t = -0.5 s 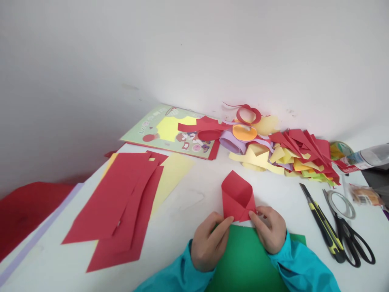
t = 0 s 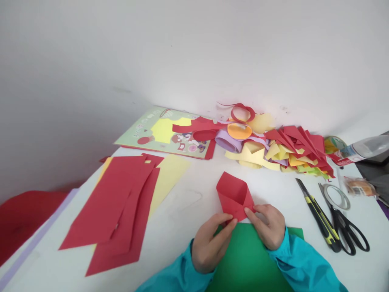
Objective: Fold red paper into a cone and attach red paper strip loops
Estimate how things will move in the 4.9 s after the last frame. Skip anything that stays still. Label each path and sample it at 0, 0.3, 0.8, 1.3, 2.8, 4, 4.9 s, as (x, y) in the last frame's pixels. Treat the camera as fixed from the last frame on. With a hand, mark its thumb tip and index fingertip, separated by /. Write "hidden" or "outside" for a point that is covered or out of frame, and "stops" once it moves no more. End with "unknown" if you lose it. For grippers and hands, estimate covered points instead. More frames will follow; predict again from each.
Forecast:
folded red paper cone: (235, 196) (235, 197) (239, 197) (241, 197) (241, 198) (245, 194) (245, 194)
left hand: (230, 229)/(239, 221) (230, 230)/(241, 224) (231, 232)/(243, 224) (226, 226)/(238, 222) (228, 217)/(219, 224) (234, 214)/(230, 215) (237, 214)/(231, 214)
right hand: (251, 213)/(245, 210) (253, 214)/(247, 211) (252, 218)/(248, 214) (249, 221)/(249, 213) (252, 216)/(260, 218) (254, 212)/(256, 212) (253, 211)/(255, 212)

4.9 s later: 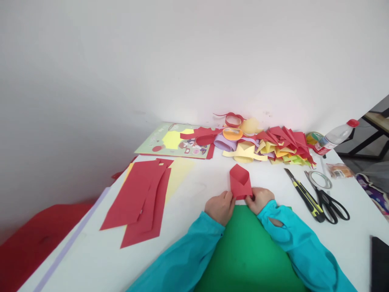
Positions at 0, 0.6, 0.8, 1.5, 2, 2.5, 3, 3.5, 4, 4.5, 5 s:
left hand: (234, 197)/(230, 200) (233, 197)/(230, 201) (232, 196)/(228, 201) (227, 198)/(221, 205) (227, 198)/(222, 204) (226, 196)/(225, 199) (227, 195)/(228, 191) (232, 193)/(236, 187) (237, 197)/(244, 194) (236, 198)/(244, 194) (235, 197)/(242, 191)
right hand: (248, 195)/(250, 197) (247, 193)/(250, 195) (248, 192)/(251, 196) (246, 194)/(252, 201) (247, 194)/(252, 202) (248, 194)/(252, 202) (247, 193)/(251, 197) (244, 193)/(246, 184) (251, 192)/(246, 180) (251, 194)/(247, 177) (248, 196)/(256, 176)

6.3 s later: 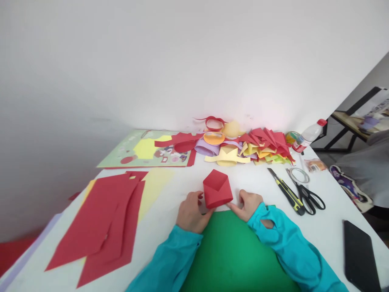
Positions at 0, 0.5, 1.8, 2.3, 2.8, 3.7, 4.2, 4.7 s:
white tape roll: (299, 175) (301, 176) (224, 176) (229, 193) (238, 196) (249, 190) (249, 195) (250, 206)
left hand: (213, 206)/(204, 194) (212, 204)/(205, 193) (234, 182)/(239, 175) (237, 185)/(242, 188) (245, 193)/(249, 201) (248, 200)/(255, 201) (247, 203)/(251, 197) unknown
right hand: (230, 203)/(241, 202) (298, 181)/(298, 179) (235, 191)/(233, 190) (249, 183)/(242, 174) (251, 174)/(246, 169) (242, 177)/(240, 173) (242, 178)/(243, 164) (253, 183)/(246, 173)

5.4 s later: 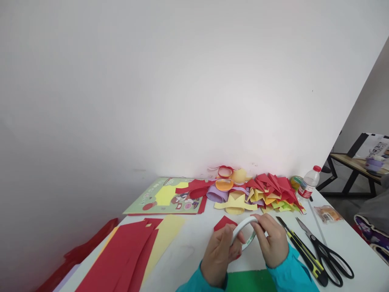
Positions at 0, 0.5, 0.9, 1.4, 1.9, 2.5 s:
white tape roll: (244, 233) (245, 244) (249, 240) (261, 232) (261, 234) (256, 227)
left hand: (230, 222)/(244, 243) (226, 222)/(247, 254) (230, 222)/(253, 249) (247, 234)/(254, 236) (254, 241)/(257, 238) (253, 243)/(256, 243)
right hand: (256, 223)/(250, 218) (255, 233)/(244, 225) (258, 226)/(248, 223) (267, 226)/(251, 222) (266, 227)/(250, 222) (264, 222)/(260, 202)

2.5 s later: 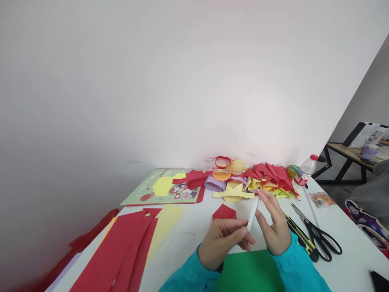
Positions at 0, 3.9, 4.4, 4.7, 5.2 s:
white tape roll: (253, 214) (242, 226) (242, 225) (245, 226) (241, 222)
black-handled scissors: (315, 232) hidden hidden hidden (313, 221)
left hand: (250, 229)/(253, 229) (236, 251)/(242, 251) (236, 252)/(245, 245) (237, 250)/(245, 240) (234, 244)/(240, 232)

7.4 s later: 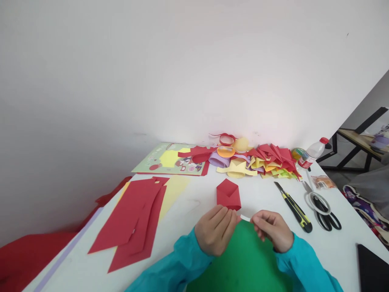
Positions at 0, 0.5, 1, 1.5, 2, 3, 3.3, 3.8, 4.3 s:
small white tape piece: (245, 218) (242, 224) (248, 195) (227, 186) (237, 199) (233, 207) stops
left hand: (235, 220)/(241, 218) (236, 223)/(237, 223) (231, 210)/(231, 211) (230, 203)/(229, 205) (233, 207)/(231, 208) (235, 207)/(234, 210) stops
right hand: (252, 218)/(250, 226) (243, 224)/(248, 232) (252, 199)/(250, 200) (235, 198)/(227, 189) (239, 200)/(240, 206) (236, 207)/(237, 215) stops

